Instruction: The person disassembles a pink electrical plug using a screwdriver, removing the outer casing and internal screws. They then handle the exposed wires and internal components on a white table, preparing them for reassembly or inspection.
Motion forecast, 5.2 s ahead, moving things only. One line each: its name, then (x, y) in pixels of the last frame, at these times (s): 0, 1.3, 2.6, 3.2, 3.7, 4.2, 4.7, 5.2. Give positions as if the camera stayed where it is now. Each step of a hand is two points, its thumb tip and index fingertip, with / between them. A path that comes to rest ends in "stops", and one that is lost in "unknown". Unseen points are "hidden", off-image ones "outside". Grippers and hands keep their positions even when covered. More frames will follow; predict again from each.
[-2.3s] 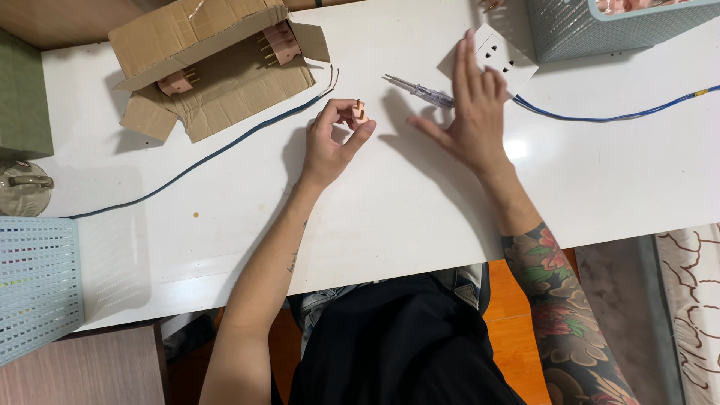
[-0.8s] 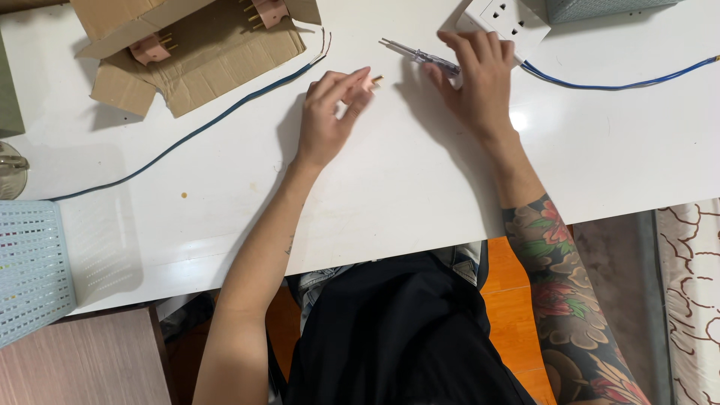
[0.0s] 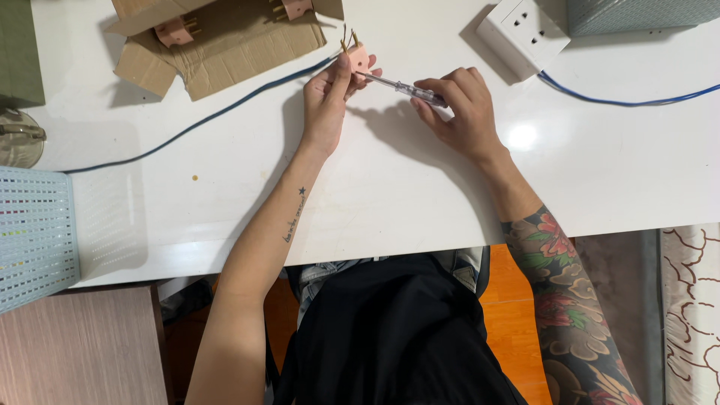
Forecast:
pink plug body with brass pins: (357, 60) (366, 62) (368, 67) stops
clear-handled tester screwdriver: (409, 90) (418, 86) (421, 90) (420, 86) (424, 88) (430, 73) (420, 89) (420, 93)
left hand: (345, 58)/(361, 84) (361, 62)/(377, 67) (366, 68)/(370, 64) (369, 71)/(368, 61) (364, 67)/(378, 69) (353, 62)/(375, 77) (356, 65)/(375, 59) (359, 64)/(377, 61)
right hand: (415, 95)/(421, 86) (424, 92)/(417, 78) (429, 92)/(420, 80) (433, 97)/(424, 80) (422, 96)/(419, 69) (428, 83)/(422, 65) (417, 95)/(416, 85) (416, 98)/(415, 85)

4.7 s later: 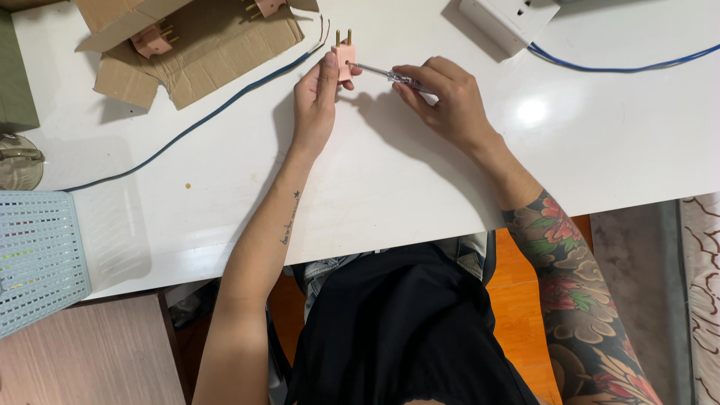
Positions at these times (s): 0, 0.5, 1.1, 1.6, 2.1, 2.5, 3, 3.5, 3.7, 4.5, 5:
clear-handled tester screwdriver: (398, 78) (398, 82) (398, 88) (401, 74) (397, 84) (399, 85) (393, 88) (396, 92) (396, 90) (398, 88) (391, 93)
left hand: (330, 58)/(352, 50) (333, 58)/(354, 51) (342, 62)/(360, 55) (328, 57)/(353, 61) (333, 58)/(351, 60) (339, 59)/(351, 57) (343, 63)/(353, 60) (342, 61)/(350, 58) (340, 61)/(349, 60) (332, 64)/(345, 63) (336, 64)/(347, 66)
right hand: (398, 83)/(396, 73) (397, 87)/(394, 73) (397, 98)/(405, 84) (401, 82)/(399, 72) (396, 90)/(391, 81) (397, 90)/(393, 85) (397, 89)/(394, 96) (396, 98)/(391, 89) (392, 96)/(388, 89) (398, 90)/(390, 84) (393, 99)/(388, 87)

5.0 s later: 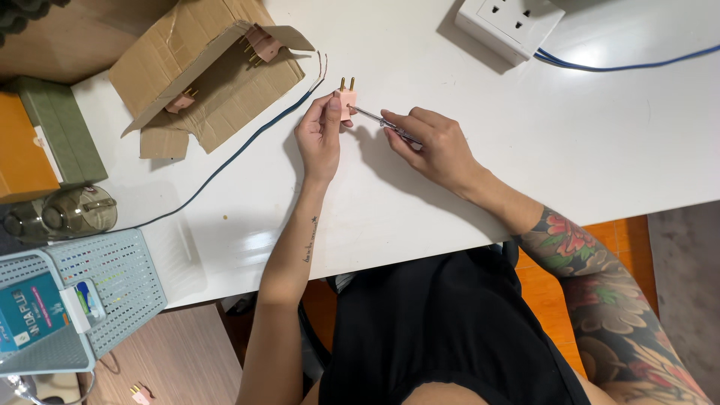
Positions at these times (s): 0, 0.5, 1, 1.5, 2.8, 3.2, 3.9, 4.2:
right hand: (390, 129)/(384, 118) (391, 124)/(390, 122) stops

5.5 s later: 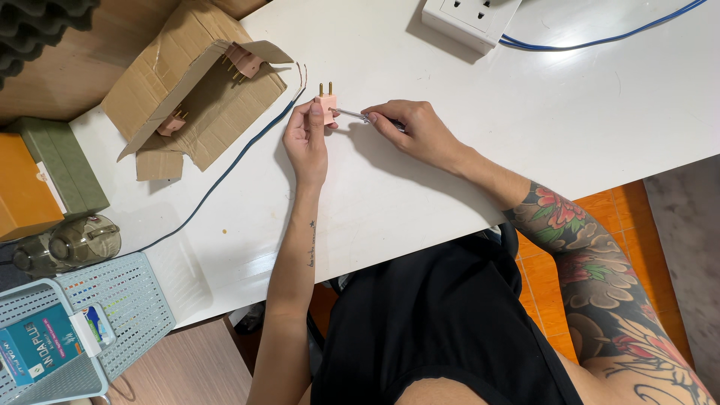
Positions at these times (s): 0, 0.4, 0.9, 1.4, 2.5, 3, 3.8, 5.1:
pink plug body with brass pins: (327, 108) (328, 108) (324, 106) (326, 107) (329, 105) (329, 105) (351, 111) (288, 96)
clear-handled tester screwdriver: (368, 117) (369, 115) (373, 112) (372, 118) (366, 117) (370, 115) (396, 59) (364, 133)
left hand: (315, 108)/(325, 107) (313, 107)/(324, 105) (309, 106)/(323, 101) (311, 107)/(322, 102) (324, 110)/(323, 98) (320, 109)/(323, 101) (361, 121)/(345, 98) (291, 108)/(284, 90)
right hand: (371, 116)/(364, 116) (371, 116)/(364, 110) (371, 120)/(367, 108) (369, 123)/(367, 116) (372, 119)/(367, 123) (376, 117)/(362, 114) (407, 64)/(391, 53) (368, 133)/(358, 129)

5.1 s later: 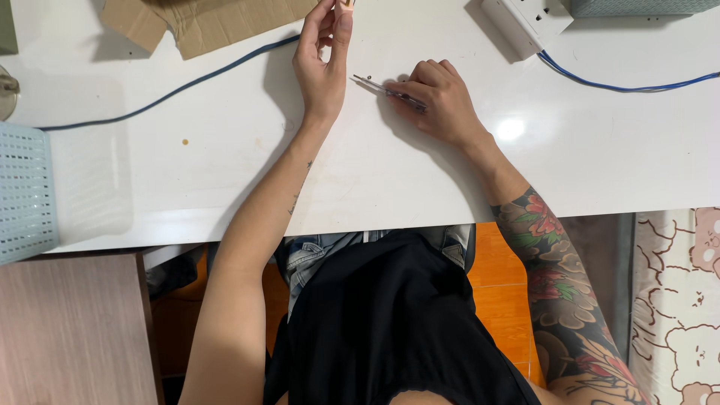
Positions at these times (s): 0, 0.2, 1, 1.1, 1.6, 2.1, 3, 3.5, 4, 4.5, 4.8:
pink plug body with brass pins: (345, 7) (344, 1) (353, 13) (353, 18) (356, 25) (372, 41) (401, 73) (395, 69) (365, 35) stops
clear-handled tester screwdriver: (390, 92) (391, 90) (418, 61) (412, 69) (401, 61) (435, 36) (418, 64) (422, 50) (470, 12) (461, 27) (450, 35)
pink plug cover: hidden hidden hidden hidden hidden hidden hidden (415, 71) (450, 33) (442, 38) (436, 46)
left hand: (345, 19)/(340, 0) (343, 18)/outside (358, 25)/(352, 7) (359, 27)/(356, 12) (370, 33)/(352, 0) (388, 51)/(372, 19) (408, 93)/(411, 66) (405, 84)/(403, 53) (369, 37)/(361, 9) (365, 34)/(366, 16) (365, 34)/(367, 17)
right hand: (394, 95)/(387, 85) (397, 91)/(388, 83) (437, 56)/(426, 49) (427, 67)/(419, 58) (418, 62)/(411, 53) (445, 46)/(438, 32) (398, 83)/(406, 65) (416, 62)/(403, 57) (465, 26)/(446, 31) (450, 36)/(444, 33) (446, 48)/(439, 41)

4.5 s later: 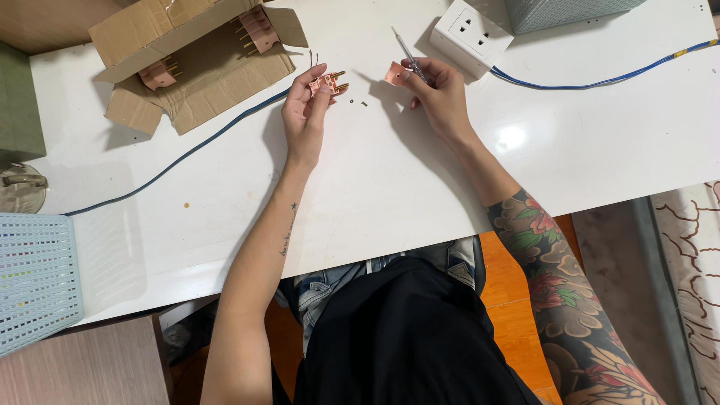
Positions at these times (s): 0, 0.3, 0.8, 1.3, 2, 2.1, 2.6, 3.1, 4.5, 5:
clear-handled tester screwdriver: (412, 62) (404, 71) (403, 75) (388, 69) (379, 95) (379, 94) (377, 95) (379, 100) (382, 99) (384, 95)
left hand: (325, 85)/(325, 69) (325, 85)/(326, 70) (327, 85)/(326, 71) (320, 83)/(315, 60) (331, 88)/(327, 66) (331, 88)/(326, 67) (331, 89)/(328, 67) (329, 90)/(340, 90) (337, 92)/(332, 68) (339, 100)/(338, 67)
right hand: (402, 71)/(399, 70) (403, 82)/(396, 77) (404, 84)/(396, 80) (402, 83)/(395, 54) (384, 101)/(382, 93) (385, 101)/(383, 94) (389, 98)/(384, 90) (389, 105)/(378, 97) (388, 107)/(377, 83) (392, 98)/(384, 71)

